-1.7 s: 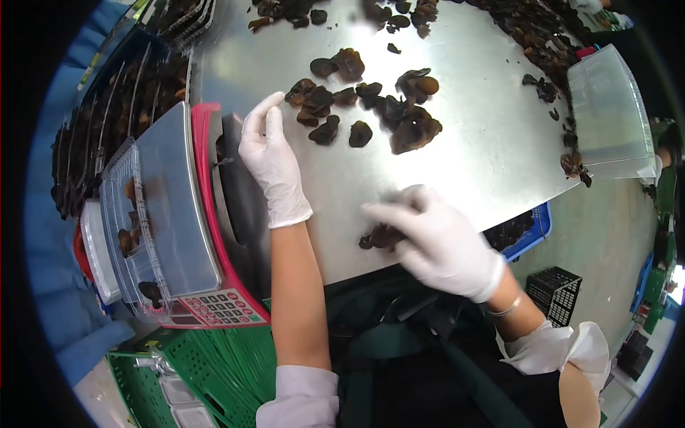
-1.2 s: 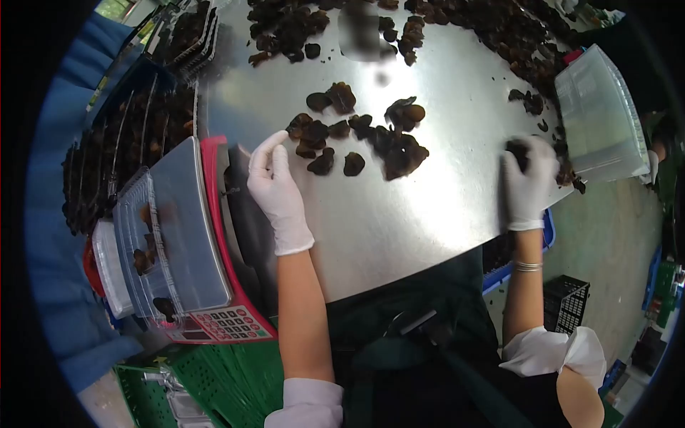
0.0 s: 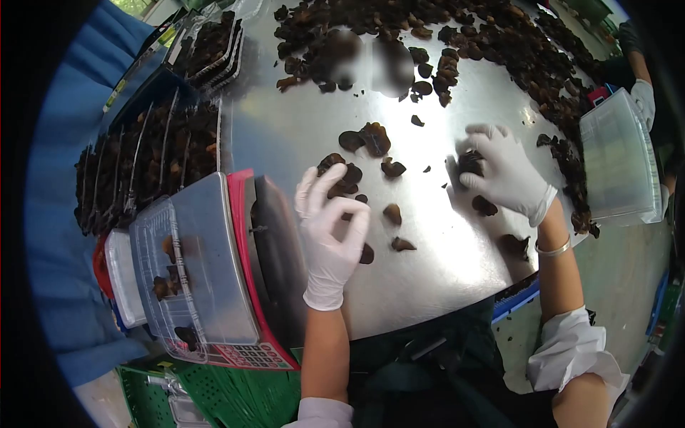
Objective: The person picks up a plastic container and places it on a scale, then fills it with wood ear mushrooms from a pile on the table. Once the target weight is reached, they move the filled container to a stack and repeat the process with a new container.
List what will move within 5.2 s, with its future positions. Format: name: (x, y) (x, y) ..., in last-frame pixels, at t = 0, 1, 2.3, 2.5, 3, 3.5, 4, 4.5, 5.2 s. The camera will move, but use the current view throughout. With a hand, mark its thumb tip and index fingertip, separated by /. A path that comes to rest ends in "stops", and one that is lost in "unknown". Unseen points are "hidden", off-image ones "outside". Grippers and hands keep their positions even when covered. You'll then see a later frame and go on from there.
large dark wood ear mushroom: (471, 164) (475, 168) (523, 150) hidden hidden hidden hidden hidden hidden
handful of wood ear mushrooms: (342, 180) (348, 209) (348, 209) (348, 209) (348, 209) (352, 208) (344, 212) (347, 229) (345, 251)
left hand: (363, 213)/(362, 208) (299, 193)/(307, 173) (298, 191)/(303, 174) (306, 189)/(310, 174) (300, 191)/(306, 176) (313, 179)/(309, 163) (313, 260)/(304, 220) (307, 245)/(303, 216) (320, 258)/(317, 229)
right hand: (466, 171)/(465, 154) (477, 303)/(475, 280) (529, 161)/(517, 150) (542, 171)/(543, 151) (429, 220)/(411, 201) (370, 161)/(353, 141) (345, 186)/(327, 161) (382, 264)/(367, 259) (359, 297)/(341, 271)

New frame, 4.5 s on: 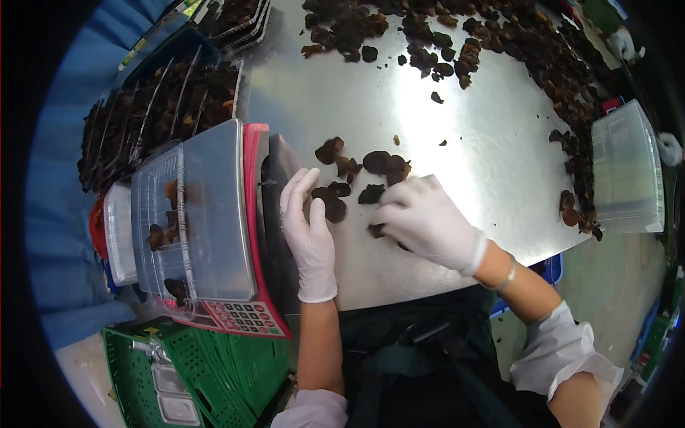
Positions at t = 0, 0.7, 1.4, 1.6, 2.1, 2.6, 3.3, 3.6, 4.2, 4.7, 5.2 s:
handful of wood ear mushrooms: (359, 193) (354, 215) (346, 207) (344, 218) (358, 205) (157, 245) (166, 246) stops
left hand: (316, 202)/(316, 172) (330, 215)/(330, 185) (319, 218)/(300, 176) (345, 253)/(294, 199) (358, 227)/(325, 183) (159, 273)/(130, 245) (164, 348)/(150, 334) (310, 326)/(309, 311) (323, 297)/(321, 284) (355, 275)/(362, 259) (398, 169)/(401, 143)
right hand: (392, 228)/(377, 220) (366, 259)/(350, 229) (328, 177)/(319, 174) (379, 174)/(352, 154) (365, 218)/(343, 192) (146, 246)/(133, 234) (332, 221)/(328, 205) (182, 231)/(178, 213) (304, 254)/(288, 220) (495, 140)/(519, 120) (409, 143)/(414, 102)

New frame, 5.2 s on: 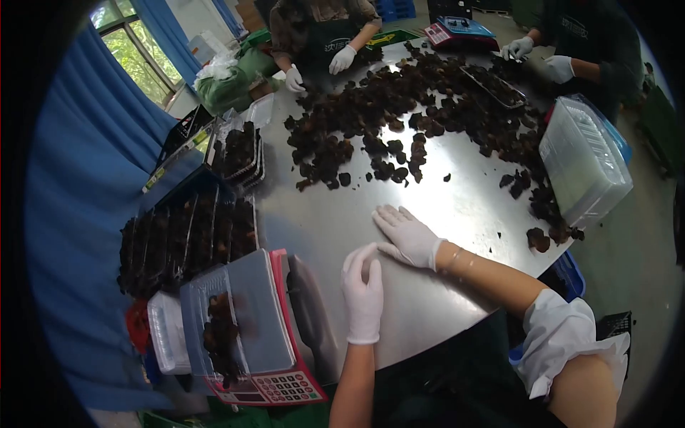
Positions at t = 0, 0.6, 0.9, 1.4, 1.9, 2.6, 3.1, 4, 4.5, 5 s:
large flat brown wood ear mushroom: hidden hidden hidden hidden hidden hidden hidden (374, 285) (354, 296) (355, 296)
left hand: (375, 263)/(373, 245) (374, 242)/(375, 231) (377, 243)/(373, 227) (337, 237)/(305, 229) (341, 235)/(315, 227) (356, 110)/(326, 89) (407, 166)/(403, 145) (353, 299)/(352, 293) (338, 312)/(329, 298) (355, 311)/(330, 293)
right hand: (385, 241)/(381, 210) (349, 198)/(341, 160) (296, 157)/(306, 118) (345, 214)/(329, 200) (376, 257)/(358, 219) (431, 103)/(433, 71) (431, 170)/(435, 165) (407, 324)/(386, 309) (418, 275)/(404, 252) (428, 265)/(414, 263)

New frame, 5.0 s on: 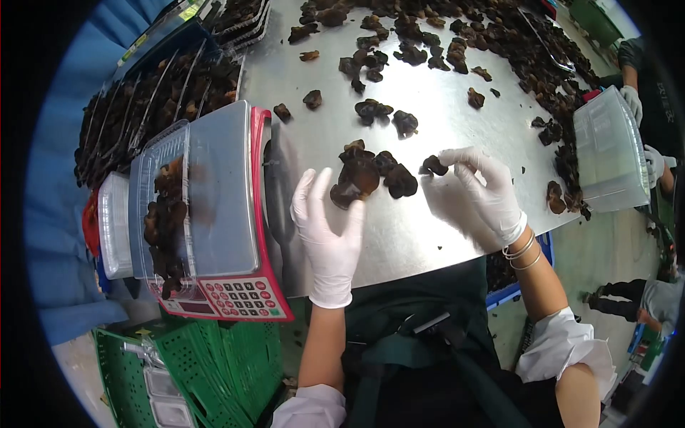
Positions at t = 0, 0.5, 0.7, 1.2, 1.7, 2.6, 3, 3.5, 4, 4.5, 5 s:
large flat brown wood ear mushroom: (356, 183) (352, 191) (363, 204) (371, 206) (377, 204) (405, 227) (158, 213) (155, 223) stops
small black wood ear mushroom: (433, 166) (436, 164) (435, 170) (461, 178) (541, 152) hidden hidden hidden hidden hidden hidden
curled brown wood ear mushroom: (354, 152) (354, 152) (354, 152) (354, 152) (354, 152) (354, 152) (354, 152) (354, 152) (341, 173) (346, 176) (157, 218)
folded dark wood ear mushroom: (400, 181) (400, 181) (400, 181) (400, 181) (400, 181) (400, 181) (400, 181) (400, 181) (443, 155) (391, 176) (248, 137)
round black wood ear mushroom: (385, 163) (385, 163) (385, 163) (385, 163) (385, 163) (385, 163) (385, 163) (385, 163) (385, 163) (367, 164) (245, 121)
left hand: (352, 203)/(325, 171) (336, 205)/(336, 191) (327, 210)/(342, 195) (337, 212)/(352, 195) (348, 209)/(361, 191) (392, 232)/(390, 207) (151, 232)/(144, 222) (348, 166)/(332, 140) (339, 179)/(331, 168) (350, 192)/(337, 166) (300, 188)/(307, 166)
right hand: (460, 167)/(444, 160) (443, 178)/(444, 145) (445, 183)/(435, 166) (481, 185)/(459, 179) (517, 197)/(477, 181) (425, 240)/(409, 199) (409, 272)/(386, 247) (473, 196)/(476, 164) (457, 153)/(431, 129) (376, 158)/(353, 153) (218, 142)/(211, 124)

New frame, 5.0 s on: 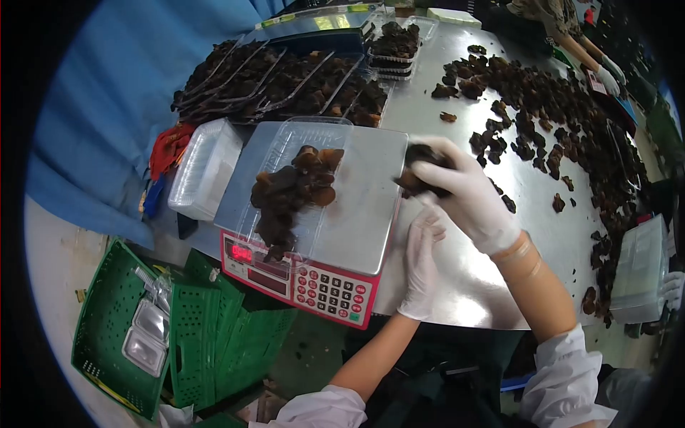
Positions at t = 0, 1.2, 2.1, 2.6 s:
left hand: (427, 226)/(431, 210) (456, 237)/(451, 217) (466, 241)/(465, 215) (466, 245)/(466, 220)
right hand: (421, 167)/(407, 147) (489, 238)/(483, 220) (487, 230)/(484, 221) (507, 238)/(505, 228)

